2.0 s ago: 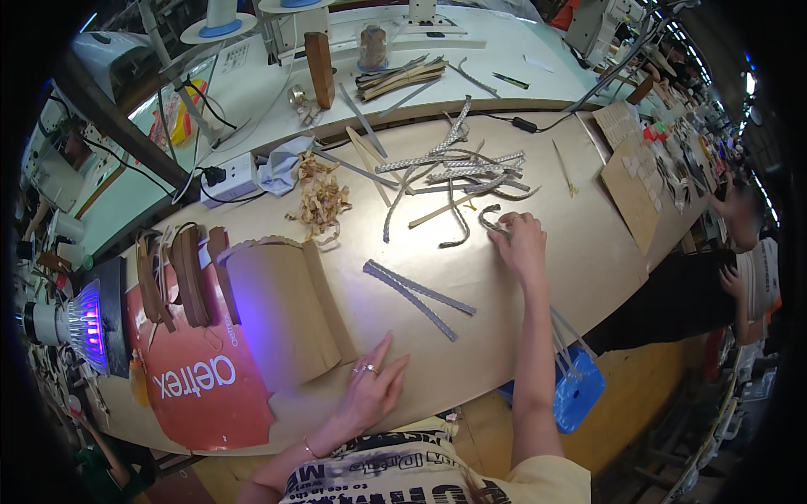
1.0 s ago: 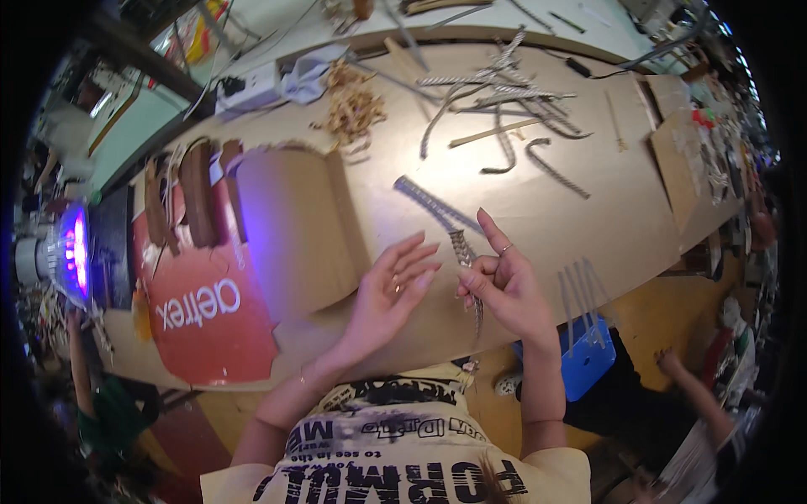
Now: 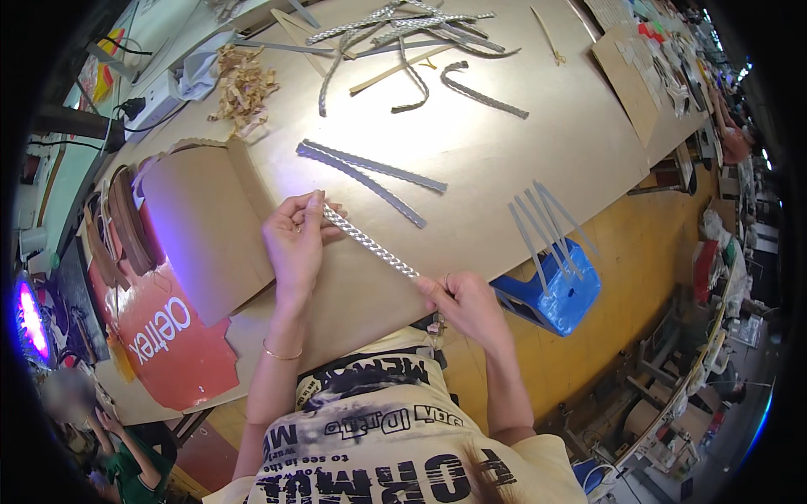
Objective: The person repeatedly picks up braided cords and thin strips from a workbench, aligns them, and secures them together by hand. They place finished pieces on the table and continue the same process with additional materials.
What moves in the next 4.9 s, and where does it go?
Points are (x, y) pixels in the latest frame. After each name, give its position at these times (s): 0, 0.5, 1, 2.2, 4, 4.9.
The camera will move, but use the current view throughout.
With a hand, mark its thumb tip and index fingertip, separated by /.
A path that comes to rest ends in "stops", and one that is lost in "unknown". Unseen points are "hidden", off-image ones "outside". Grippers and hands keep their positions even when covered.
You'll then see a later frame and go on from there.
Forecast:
silver braided cord: (369, 243) (363, 260) (383, 230) (397, 273) (393, 270) (400, 263)
thin gray strip: (527, 246) (527, 246) (532, 219) (318, 289) (287, 276) (331, 260)
left hand: (319, 196)/(328, 197) (350, 258)/(337, 227) (398, 288)/(388, 240) (407, 328)/(387, 275) (369, 306)/(347, 264) (362, 299)/(341, 261)
right hand: (420, 279)/(438, 304) (526, 225)/(544, 224) (522, 222)/(530, 230) (404, 280)/(398, 284) (364, 261)/(374, 270) (382, 260)/(392, 269)

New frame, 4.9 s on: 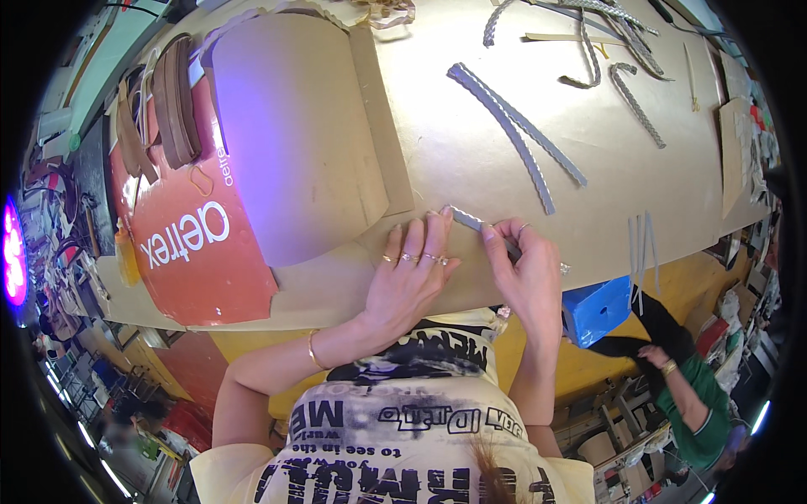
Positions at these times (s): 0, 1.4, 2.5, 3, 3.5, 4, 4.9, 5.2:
silver braided cord: (504, 237) (500, 239) (507, 239) (507, 202) (502, 197) (505, 206) (456, 195) (464, 192)
thin gray strip: (503, 237) (499, 240) (505, 240) (505, 203) (501, 199) (504, 207) (455, 195) (463, 193)
left hand: (443, 259)/(441, 213) (458, 276)/(475, 227) (456, 269)/(498, 241) (480, 261)/(500, 202) (482, 264)/(501, 206) (480, 264)/(490, 204) (426, 281)/(436, 207) (450, 277)/(456, 201)
right hand: (490, 229)/(494, 241) (508, 241)/(511, 252) (522, 247)/(523, 255) (520, 208)/(521, 220) (514, 193)/(513, 212) (516, 206)/(525, 224) (458, 193)/(462, 203) (469, 186)/(472, 197)

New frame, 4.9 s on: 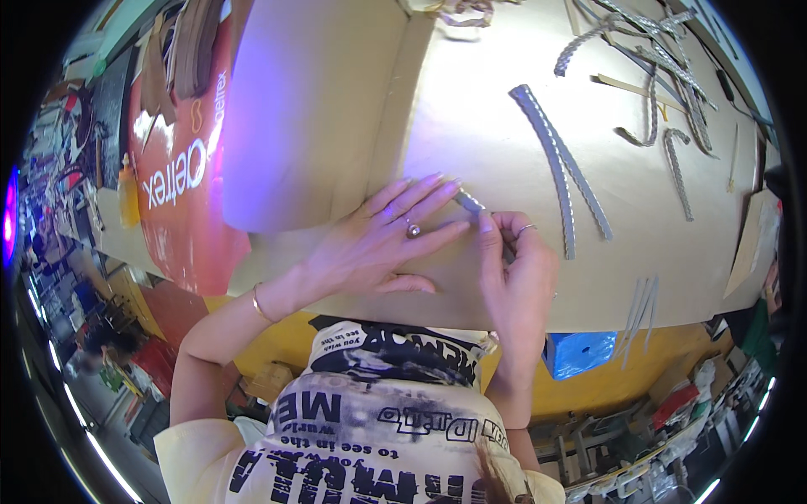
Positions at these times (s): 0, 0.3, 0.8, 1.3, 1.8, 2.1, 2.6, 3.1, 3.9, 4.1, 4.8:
silver braided cord: (483, 214) (492, 213) (511, 210) (503, 210) (501, 210) (500, 210) (510, 218) stops
thin gray strip: (482, 214) (490, 213) (510, 210) (502, 210) (500, 210) (499, 210) (508, 219) stops
left hand: (430, 290)/(459, 220) (454, 292)/(481, 220) (473, 285)/(497, 210) (473, 280)/(477, 183) (472, 274)/(476, 184) (474, 276)/(484, 193) unknown
right hand: (486, 214)/(487, 224) (499, 209)/(498, 220) (519, 208)/(519, 228) (516, 206)/(514, 227) (511, 210)/(511, 226) (511, 211)/(511, 226) (522, 229)/(520, 244) (524, 227)/(521, 242) (532, 248)/(528, 258) (530, 248)/(527, 260) (530, 255)/(529, 266)

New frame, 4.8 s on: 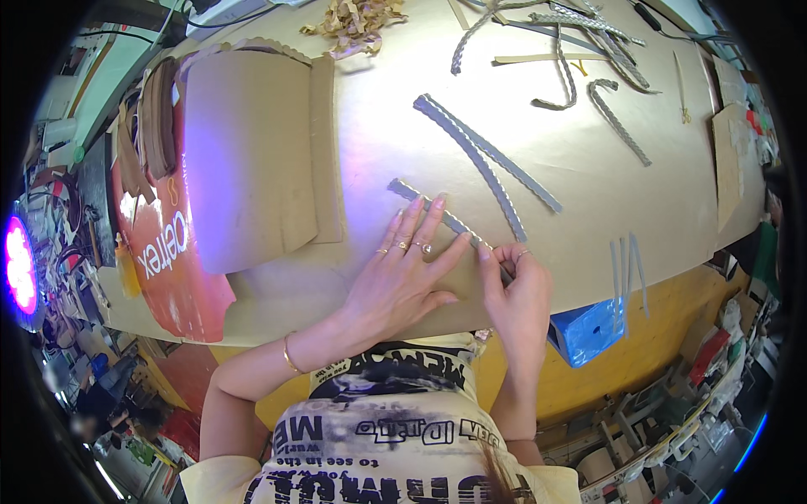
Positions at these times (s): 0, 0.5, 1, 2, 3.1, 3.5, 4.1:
silver braided cord: (459, 226) (468, 229) (474, 232) (482, 235) (481, 231) (478, 231) (472, 231)
thin gray strip: (458, 227) (467, 231) (472, 234) (481, 238) (479, 234) (477, 233) (471, 233)
left hand: (451, 298)/(466, 236) (450, 300)/(466, 237) (458, 308)/(475, 242) (468, 320)/(491, 256) (470, 325)/(499, 264) (473, 329)/(504, 268) (474, 326)/(506, 269)
right hand: (486, 249)/(490, 260) (494, 255)/(496, 265) (500, 262)/(503, 272) (513, 280)/(514, 285) (510, 283)/(513, 287) (515, 281)/(513, 288) (517, 291)/(527, 279)

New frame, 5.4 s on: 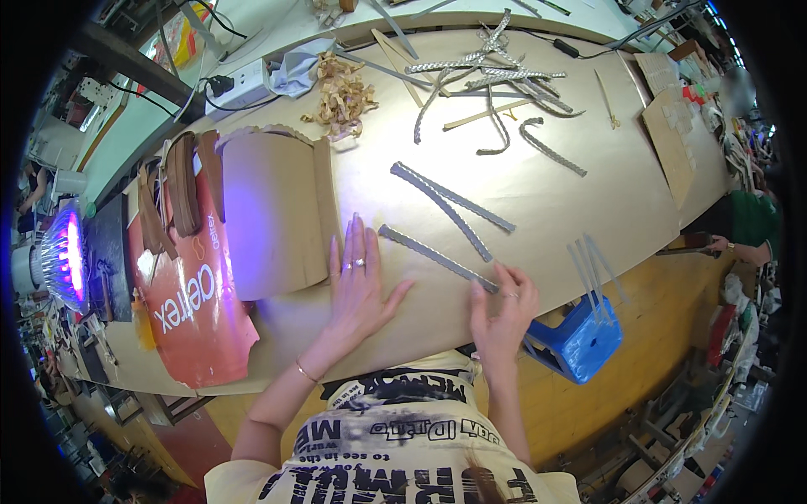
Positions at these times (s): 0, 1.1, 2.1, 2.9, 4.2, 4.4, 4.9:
silver braided cord: (440, 258) (478, 173) stops
thin gray strip: (440, 260) (477, 174) stops
silver braided cord: (511, 76) (511, 76) (511, 76) (507, 75) (439, 265) (438, 265) (445, 266)
thin gray strip: (585, 282) (585, 282) (585, 282) (585, 282) (577, 259) (578, 261) (588, 294)
left hand: (410, 282)/(373, 229) outside (507, 273)/(510, 241) (497, 95)/(497, 87) (432, 316)/(432, 272) (432, 315)/(430, 271) (443, 332)/(456, 293)
right hand: (476, 287)/(497, 266) (576, 239)/(581, 235) (566, 257)/(571, 258) (561, 259)/(568, 258) (573, 261)/(580, 259) (571, 260)/(577, 261) (577, 285)/(582, 280)

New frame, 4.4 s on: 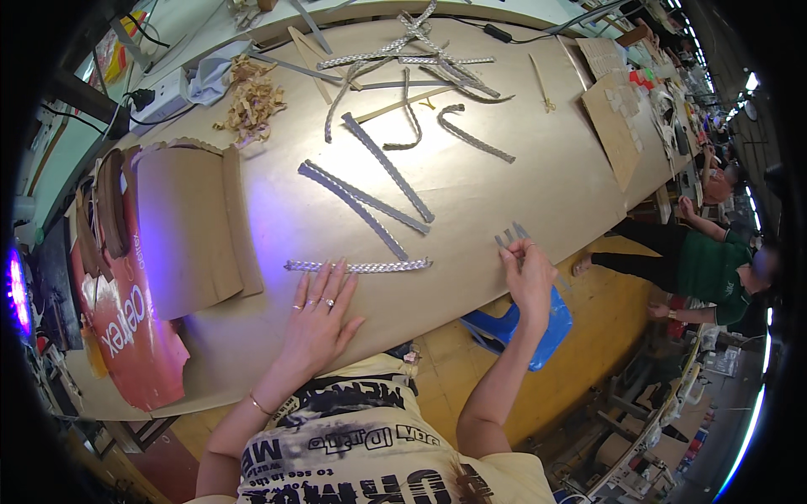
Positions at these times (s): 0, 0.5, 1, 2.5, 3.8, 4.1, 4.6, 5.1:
silver braided cord: (358, 267) (357, 270) (357, 270) (357, 270) (340, 265) (327, 273) (383, 285) (341, 282)
thin gray strip: (508, 253) (515, 288) (470, 286) (448, 292) (411, 275) (338, 276) (334, 284) (337, 282)
left hand: (359, 319)/(351, 274) (366, 338)/(372, 297) outside outside (386, 324)/(374, 267) (357, 327)/(346, 281) (326, 313)/(307, 269) (330, 312)/(313, 271)
right hand: (504, 251)/(512, 251) (511, 277)/(517, 272) (460, 272)/(458, 269) (421, 276)/(420, 269) (408, 264)/(409, 266) (342, 268)/(345, 275) (318, 269)/(324, 273) (332, 269)/(338, 276)

